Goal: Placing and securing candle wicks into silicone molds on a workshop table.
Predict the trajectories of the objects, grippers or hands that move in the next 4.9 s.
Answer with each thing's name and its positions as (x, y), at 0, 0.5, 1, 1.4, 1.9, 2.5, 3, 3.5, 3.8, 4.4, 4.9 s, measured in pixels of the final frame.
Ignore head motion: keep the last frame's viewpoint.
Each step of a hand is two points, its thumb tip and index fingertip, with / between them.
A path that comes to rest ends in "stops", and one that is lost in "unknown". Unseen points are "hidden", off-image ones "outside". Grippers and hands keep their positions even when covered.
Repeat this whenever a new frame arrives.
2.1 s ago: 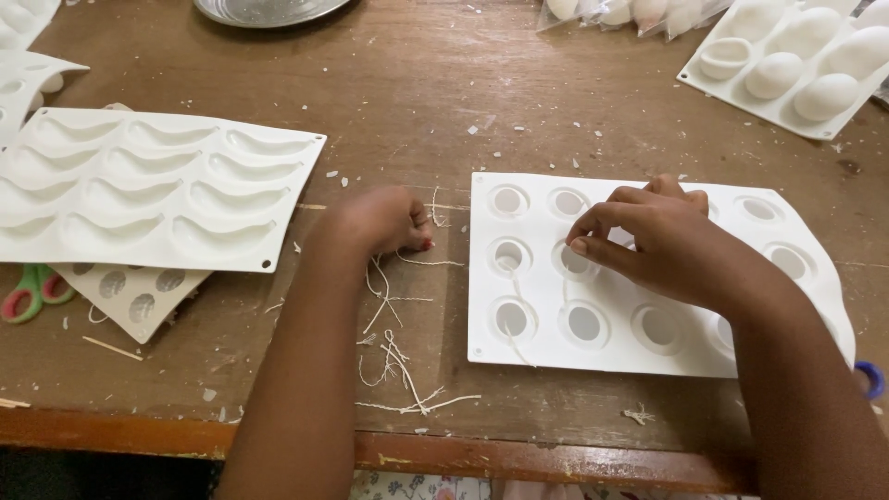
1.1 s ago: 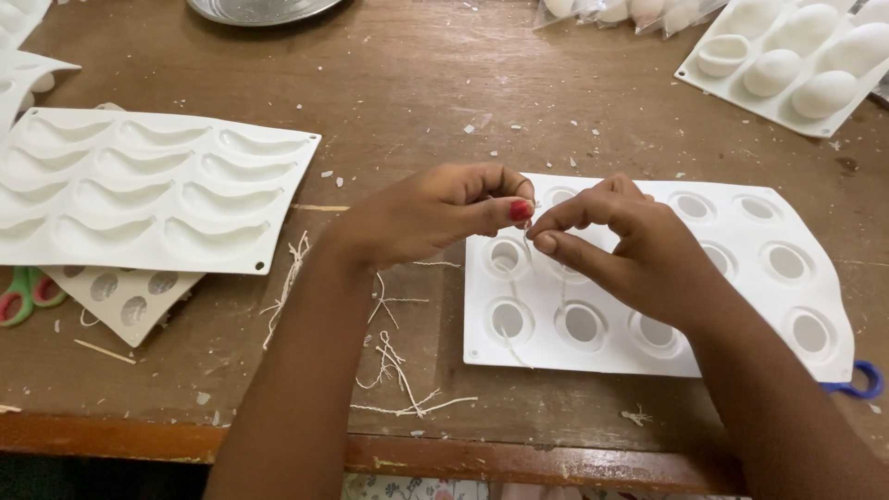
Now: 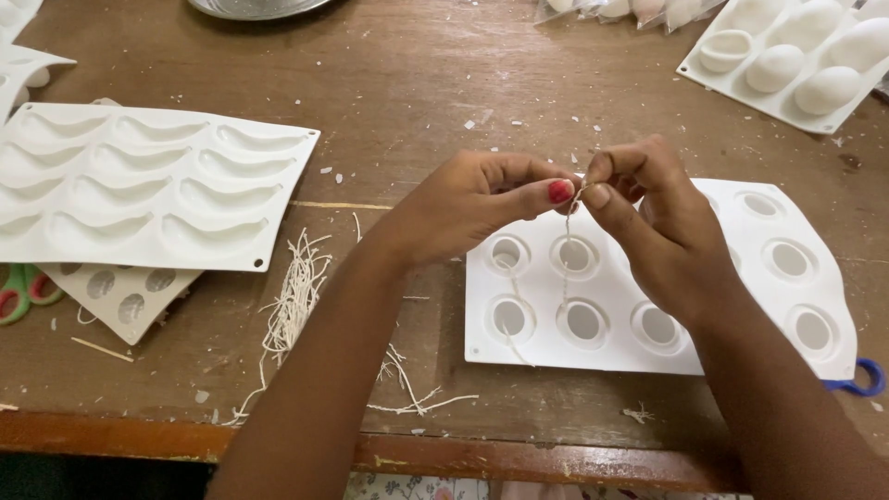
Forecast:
short white cotton wick: (571, 215) (559, 205) (619, 155) (680, 118) (675, 165) (650, 203) (626, 202) (602, 206) (580, 219) (580, 249) (573, 285)
thin white cotton wick: (574, 203) (567, 193) (566, 155) (551, 128) (490, 158) (449, 237) (450, 245) (452, 259) stops
left hand: (559, 194)/(571, 192) (559, 183)/(556, 185) (533, 140)/(534, 162) (495, 122)/(503, 140) (477, 116)/(484, 145) (440, 220)/(419, 233) (436, 233)/(414, 249) (524, 187)/(516, 186) (597, 241)/(577, 213) (588, 233)/(574, 225) (569, 299)/(560, 285)
right hand: (590, 197)/(591, 186) (592, 191)/(599, 185) (677, 165)/(681, 167) (783, 133)/(793, 123) (705, 141)/(706, 137) (665, 171)/(657, 169) (647, 181)/(638, 189) (615, 197)/(606, 201) (595, 210)/(588, 212) (588, 265)/(582, 252) (585, 320)/(579, 307)

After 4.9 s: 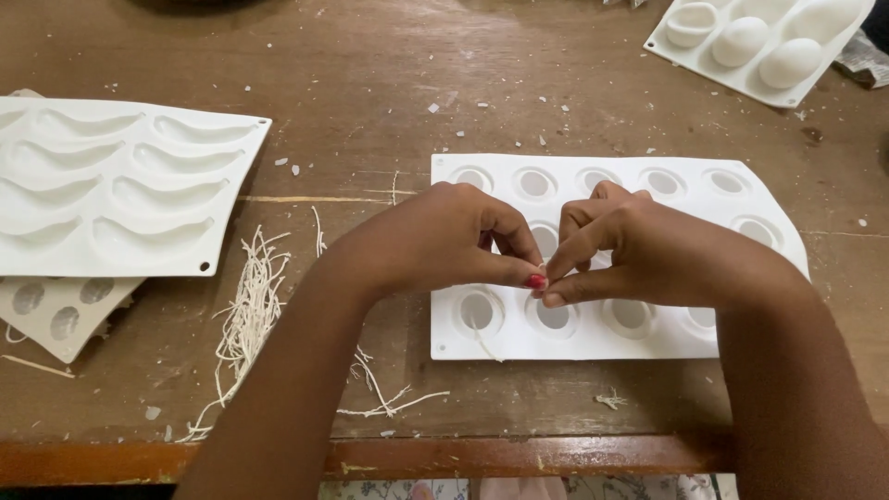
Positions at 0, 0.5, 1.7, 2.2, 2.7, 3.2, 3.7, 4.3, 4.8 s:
short white cotton wick: (542, 275) (545, 280) (544, 301) (549, 319) (557, 338) stops
thin white cotton wick: (417, 252) (417, 252) (417, 252) (417, 252) (417, 252) (417, 252) (428, 255) (471, 243) (505, 225)
left hand: (536, 290)/(529, 275) (534, 300)/(529, 288) (529, 317)/(530, 301) (528, 339)/(541, 320) (519, 351)/(540, 337) (391, 208)/(391, 206) (424, 270)/(416, 251) (455, 252)/(444, 243) (485, 240)/(477, 229)
right hand: (555, 310)/(549, 297) (547, 318)/(536, 292) (561, 322)/(544, 298) (564, 321)/(548, 300) (559, 326)/(544, 304) (549, 269)/(536, 247) (547, 266)/(534, 243) (512, 261)/(510, 215) (530, 235)/(537, 219)

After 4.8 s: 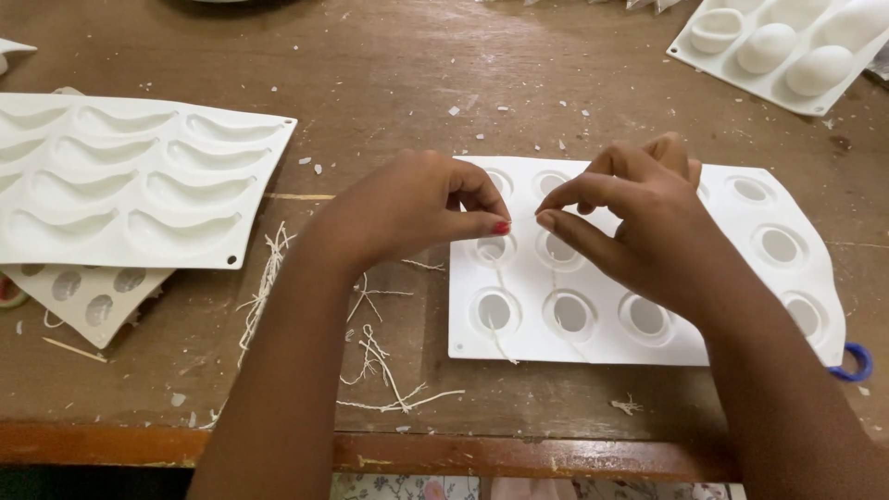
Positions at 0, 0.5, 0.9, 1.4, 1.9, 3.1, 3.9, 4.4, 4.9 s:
thin white cotton wick: (522, 222) (570, 196) (587, 188) (595, 181) (633, 168) (621, 146) (618, 167) stops
left hand: (502, 236)/(494, 226) (542, 208)/(530, 199) (545, 209)/(527, 204) (554, 202)/(542, 194) (635, 187)/(618, 161) (621, 165)/(602, 157) (614, 174)/(598, 166) (612, 170)/(596, 163) (611, 161)/(596, 152)
right hand: (547, 233)/(554, 217) (606, 201)/(614, 188) (636, 185)/(651, 175) (640, 175)/(655, 165) (633, 173)/(648, 164) (620, 184)/(625, 173) (610, 197)/(616, 180) (626, 199)/(626, 179) (637, 202)/(627, 195)

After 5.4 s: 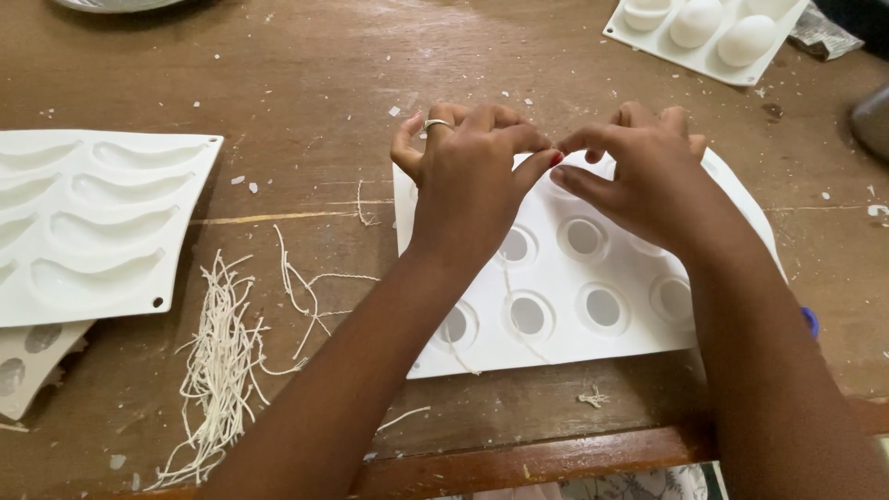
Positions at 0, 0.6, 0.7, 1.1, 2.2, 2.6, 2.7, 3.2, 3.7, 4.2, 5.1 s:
long white cotton wick: (286, 265) (286, 265) (286, 265) (286, 265) (286, 265) (286, 265) (286, 265) (286, 265) (286, 265) (290, 267) (314, 256)
left hand: (557, 161)/(539, 150) (553, 177)/(541, 167) (554, 179)/(541, 167) (553, 184)/(542, 172) (558, 194)/(546, 186) (550, 182)/(536, 174) (539, 165)/(527, 157) (351, 170)/(349, 172) (349, 266)/(349, 253) (298, 233)/(258, 223) (308, 229)/(286, 243)
right hand: (557, 189)/(565, 165) (587, 169)/(575, 151) (581, 176)/(571, 157) (560, 201)/(562, 179) (572, 199)/(572, 175) (580, 178)/(580, 159) (580, 179)/(579, 158) (566, 161)/(565, 150) (553, 172)/(553, 157) stops

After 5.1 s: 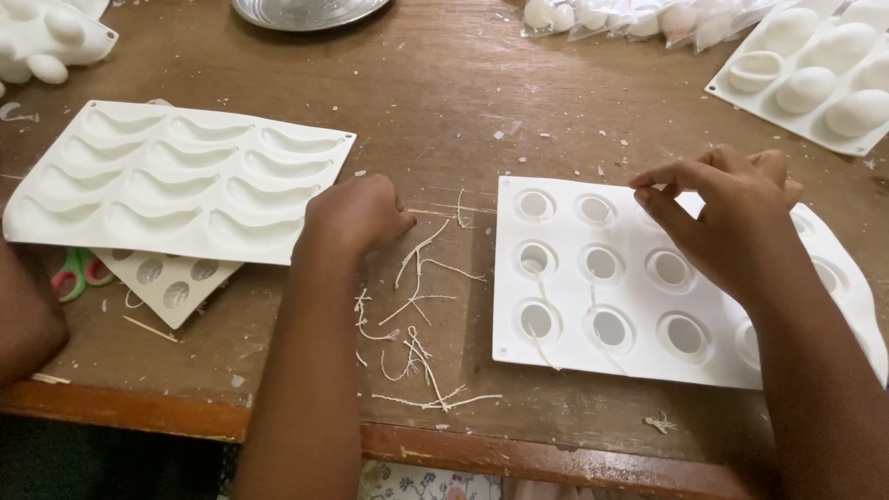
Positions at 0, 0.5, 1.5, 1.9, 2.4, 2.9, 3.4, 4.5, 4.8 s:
long white cotton wick: (420, 247) (435, 238) (447, 186) (553, 244) (562, 254) (580, 235) (561, 192) (560, 196) (582, 208)
left hand: (414, 226)/(393, 235) (442, 235)/(413, 239) (445, 189)/(432, 212) (553, 221)/(557, 247) (566, 232)/(564, 257) (566, 223)/(574, 233) (547, 180)/(554, 190) (552, 179)/(551, 193) (581, 184)/(575, 160)
right hand: (643, 205)/(644, 192) (642, 209)/(642, 196) (628, 213)/(627, 199) (587, 240)/(586, 218) (590, 233)/(585, 224) (596, 225)/(587, 216) (595, 233)/(599, 200) (595, 231)/(605, 211) (613, 217)/(619, 202)

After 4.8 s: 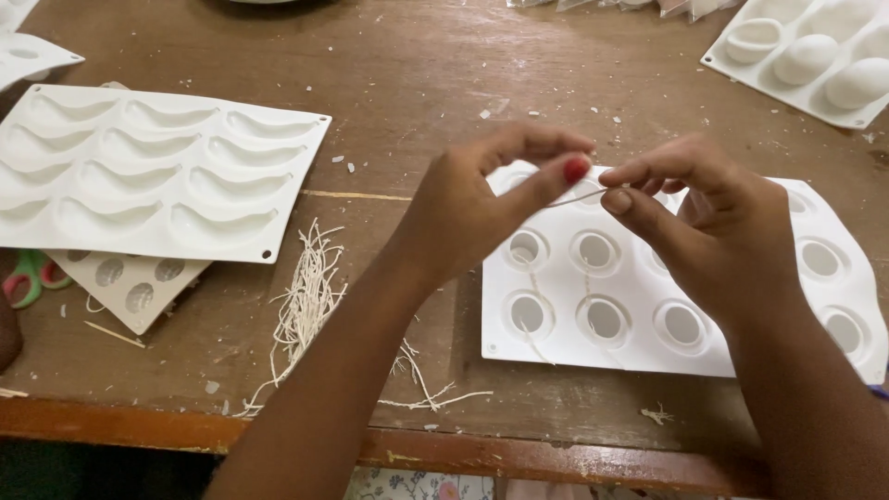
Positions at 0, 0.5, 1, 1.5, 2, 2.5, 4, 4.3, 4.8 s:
long white cotton wick: (581, 197) (603, 195) (573, 222) (573, 237) (576, 233) (585, 221) (602, 201) (602, 197) (596, 177)
left hand: (578, 170)/(572, 144) (604, 213)/(602, 192) (596, 209)/(589, 193) (596, 206)/(587, 198) (599, 207)/(587, 201) (599, 201)/(587, 195) (595, 200)/(584, 190) (595, 196)/(583, 191) (589, 185)/(579, 174)
right hand: (612, 204)/(619, 188) (623, 198)/(631, 187) (618, 195)/(623, 184) (615, 202)/(622, 190) (617, 200)/(618, 192) (618, 193)/(625, 187) (615, 192)/(626, 187) (615, 197)/(630, 183) outside

